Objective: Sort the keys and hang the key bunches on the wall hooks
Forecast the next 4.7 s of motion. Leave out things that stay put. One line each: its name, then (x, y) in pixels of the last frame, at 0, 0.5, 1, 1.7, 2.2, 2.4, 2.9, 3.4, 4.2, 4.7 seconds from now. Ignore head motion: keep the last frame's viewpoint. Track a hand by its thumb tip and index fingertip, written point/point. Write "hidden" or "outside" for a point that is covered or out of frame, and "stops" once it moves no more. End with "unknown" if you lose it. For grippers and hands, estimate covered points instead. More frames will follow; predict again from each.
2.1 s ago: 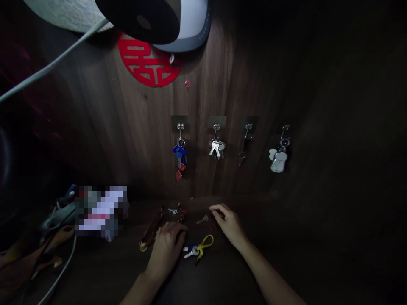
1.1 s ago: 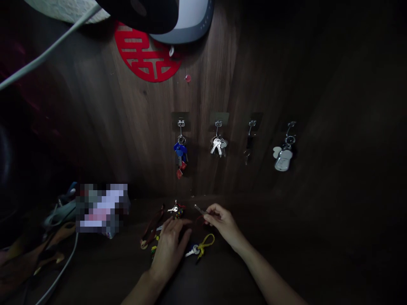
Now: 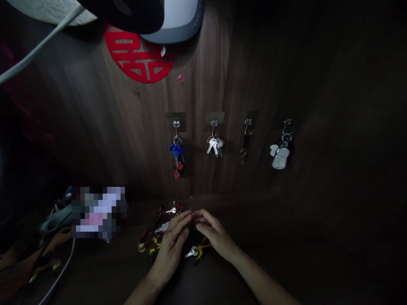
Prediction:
single key on thin red loop: (193, 219) (195, 220) (207, 221) (236, 182) (250, 148) (245, 146) stops
blue-headed keys on yellow cord: (198, 249) (198, 249) (198, 249) (198, 249) (198, 249) (198, 249) (198, 249) (198, 249) (197, 243) (197, 233)
left hand: (187, 229)/(195, 216) (189, 231)/(193, 214) (185, 230)/(192, 227) (192, 240)/(199, 239) (193, 239)/(199, 239) (193, 238)/(198, 238) (192, 238)/(198, 238) (192, 239)/(199, 239) (181, 234)/(194, 229) (190, 232)/(195, 227)
right hand: (196, 224)/(191, 220) (196, 219)/(195, 224) (205, 210)/(201, 215) (238, 176)/(236, 178) (250, 141)/(249, 143) (245, 140)/(245, 143) (244, 151)/(245, 153) (232, 180)/(232, 180) (204, 241)/(201, 236) (203, 224)/(202, 227)

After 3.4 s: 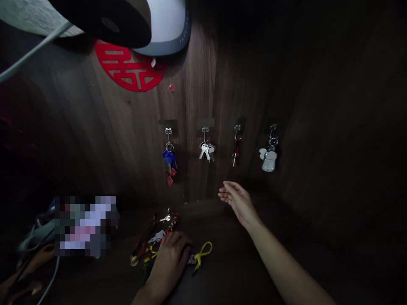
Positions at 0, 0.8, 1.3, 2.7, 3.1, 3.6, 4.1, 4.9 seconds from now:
blue-headed keys on yellow cord: (199, 256) (191, 252) (191, 243) (183, 239) (186, 242) (189, 237) (189, 232) (213, 217)
left hand: (187, 248)/(193, 247) (175, 243)/(188, 237) (184, 240)/(189, 235) (184, 236)/(194, 244) (184, 233)/(194, 239) (195, 244)/(192, 245) (183, 232)/(190, 242) (195, 239)/(196, 236)
right hand: (224, 184)/(224, 184) (199, 249)/(195, 244) (197, 231)/(196, 234) (194, 237)/(183, 228) (194, 234)/(192, 237) (196, 225)/(196, 231) (199, 226)/(195, 227) (219, 206)/(216, 209)

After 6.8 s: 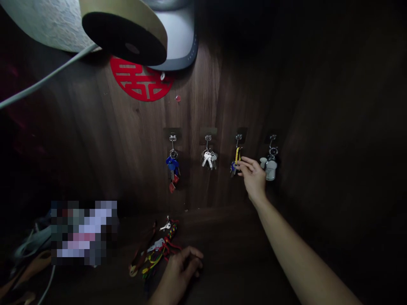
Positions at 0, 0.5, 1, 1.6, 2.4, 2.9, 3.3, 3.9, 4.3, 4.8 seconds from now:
keys on multicolored beaded tassel: (171, 230) (171, 230) (171, 230) (172, 231) (193, 245) (197, 242) (197, 242) (208, 238) (222, 233) (215, 237)
brown leather strap keychain: (142, 249) (142, 249) (142, 249) (142, 249) (143, 248) (138, 251) (134, 253) stops
left hand: (201, 257)/(203, 260) (200, 263)/(204, 266) (196, 266)/(202, 270) (177, 254)/(183, 247) (177, 247)/(179, 247) (163, 239)/(164, 232) (195, 233)/(196, 225) (190, 219)/(191, 226) (206, 229)/(207, 220) (206, 228)/(202, 224)
right hand: (240, 163)/(241, 158) (235, 187)/(233, 182) (205, 232)/(198, 236) (204, 235)/(196, 239) (203, 232)/(200, 239) (206, 228)/(204, 233) (203, 234)/(200, 234) (207, 223)/(209, 229) (218, 212)/(217, 216) (207, 219)/(205, 221)

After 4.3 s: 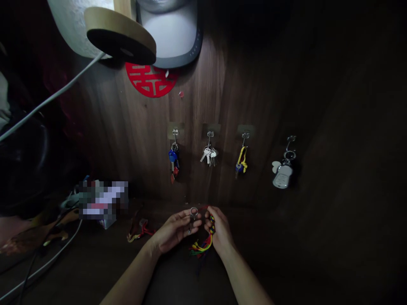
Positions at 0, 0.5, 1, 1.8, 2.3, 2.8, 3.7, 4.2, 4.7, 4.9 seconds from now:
keys on multicolored beaded tassel: (209, 227) (202, 230) (203, 232) (204, 232) (203, 223) (213, 210) (245, 148) (254, 162) (246, 165) (242, 165)
left hand: (192, 219)/(196, 212) (193, 218)/(192, 215) (198, 222)/(196, 226) (188, 211)/(188, 222) (172, 201)/(174, 212) (187, 216)/(185, 225) (189, 219)/(189, 225) stops
right hand: (208, 206)/(209, 211) (196, 211)/(196, 213) (198, 210)/(200, 216) (201, 209)/(203, 213) (198, 217)/(197, 212) (216, 200)/(218, 204) (250, 140)/(251, 143) (258, 152)/(260, 159) (242, 185)/(243, 185) (233, 199)/(236, 197)

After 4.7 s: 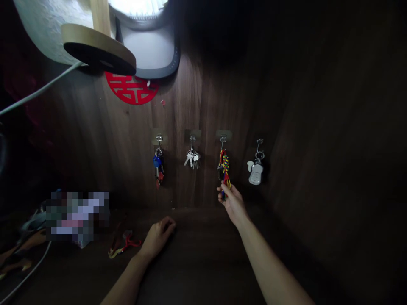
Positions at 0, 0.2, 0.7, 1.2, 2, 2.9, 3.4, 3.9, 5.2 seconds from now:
brown leather strap keychain: (117, 239) (117, 239) (113, 244) (171, 218) (179, 220) (185, 221) (188, 218) (191, 218) (179, 217)
left hand: (174, 224)/(175, 230) (174, 224)/(175, 230) (147, 221)/(143, 214) (170, 229)/(178, 219) (179, 222)/(181, 216) (178, 221)/(182, 217) (177, 219)/(176, 227) (178, 221)/(178, 219) (174, 213)/(175, 222)
right hand: (221, 185)/(223, 185) (215, 198)/(218, 197) (197, 218)/(198, 215) (193, 223)/(190, 220) (187, 223)/(186, 227) (190, 217)/(189, 223) (199, 212)/(200, 214) (199, 211)/(198, 212) (182, 226)/(182, 216)

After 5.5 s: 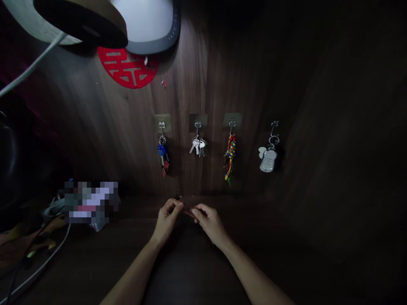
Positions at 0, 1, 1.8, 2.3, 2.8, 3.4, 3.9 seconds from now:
brown leather strap keychain: (187, 209) (235, 147) (235, 134) (234, 137) (232, 137) (236, 150) (233, 151)
left hand: (183, 203)/(184, 211) (183, 208)/(184, 212) (183, 207)/(183, 212) (183, 208)/(184, 213) (183, 208)/(183, 214) (183, 209)/(184, 214) (171, 199)/(173, 201)
right hand: (192, 210)/(190, 214) (244, 153)/(237, 149) (242, 138)/(237, 135) (242, 136)/(237, 136) (242, 135)/(237, 135) (237, 164)/(232, 171) (218, 193)/(218, 187)

